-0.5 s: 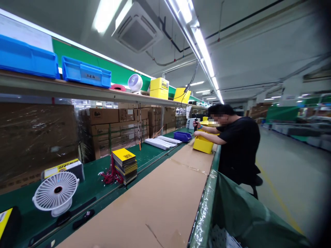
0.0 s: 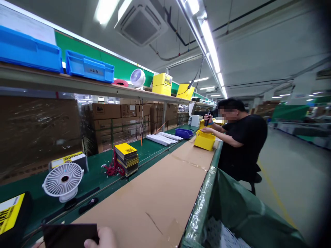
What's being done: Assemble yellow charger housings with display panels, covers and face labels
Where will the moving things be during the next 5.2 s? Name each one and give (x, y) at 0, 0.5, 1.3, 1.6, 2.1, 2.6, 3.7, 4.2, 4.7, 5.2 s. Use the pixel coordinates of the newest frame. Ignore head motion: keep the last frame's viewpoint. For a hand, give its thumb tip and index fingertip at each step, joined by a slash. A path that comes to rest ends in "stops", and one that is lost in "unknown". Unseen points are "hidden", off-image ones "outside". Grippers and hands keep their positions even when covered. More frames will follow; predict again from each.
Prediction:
yellow QR-code panel with black back and wire: hidden (72, 233) (72, 232) (65, 242) outside (93, 205) (51, 233) (57, 239) outside outside

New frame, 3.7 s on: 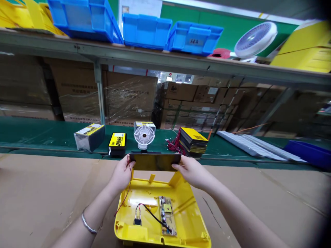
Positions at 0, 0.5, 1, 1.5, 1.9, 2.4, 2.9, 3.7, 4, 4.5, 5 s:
yellow QR-code panel with black back and wire: (154, 162) (156, 167) (151, 176) (147, 179) (156, 180) (153, 180) (158, 180) (157, 178) (157, 179) (156, 180) (159, 169)
yellow charger housing with circuit board: (158, 212) (158, 212) (158, 212) (158, 212) (164, 218) (170, 220) (172, 222) (170, 220) (169, 222) (170, 220) (175, 215)
left hand: (135, 161)/(138, 159) (138, 166)/(141, 164) (136, 178)/(145, 170) (138, 172)/(141, 170) (135, 175)/(134, 175) (139, 174)/(135, 173) (140, 173)/(136, 173) (140, 173)/(136, 173) (140, 174)/(136, 174) (140, 173)/(136, 173) (129, 172)/(135, 174)
right hand: (173, 165)/(170, 164) (175, 168)/(173, 159) (160, 176)/(151, 165) (150, 176)/(156, 175) (135, 198)/(135, 201) (168, 187)/(167, 190) (130, 197)/(130, 198) (149, 200)/(146, 184) (133, 199)/(131, 200) (175, 178)/(168, 171) (187, 174)/(183, 175)

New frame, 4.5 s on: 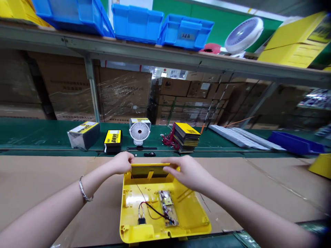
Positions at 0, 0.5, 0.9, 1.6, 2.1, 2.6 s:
yellow QR-code panel with black back and wire: (151, 172) (153, 162) (154, 170) (157, 173) stops
yellow charger housing with circuit board: (161, 204) (162, 199) (156, 180) (159, 177) stops
left hand: (136, 166)/(132, 167) (124, 166)/(130, 167) (125, 193)/(136, 168) (142, 153)/(140, 154) stops
right hand: (168, 169)/(162, 163) (179, 164)/(176, 165) (182, 187)/(176, 180) (172, 159)/(170, 154) (171, 156)/(170, 155) (164, 161)/(165, 155)

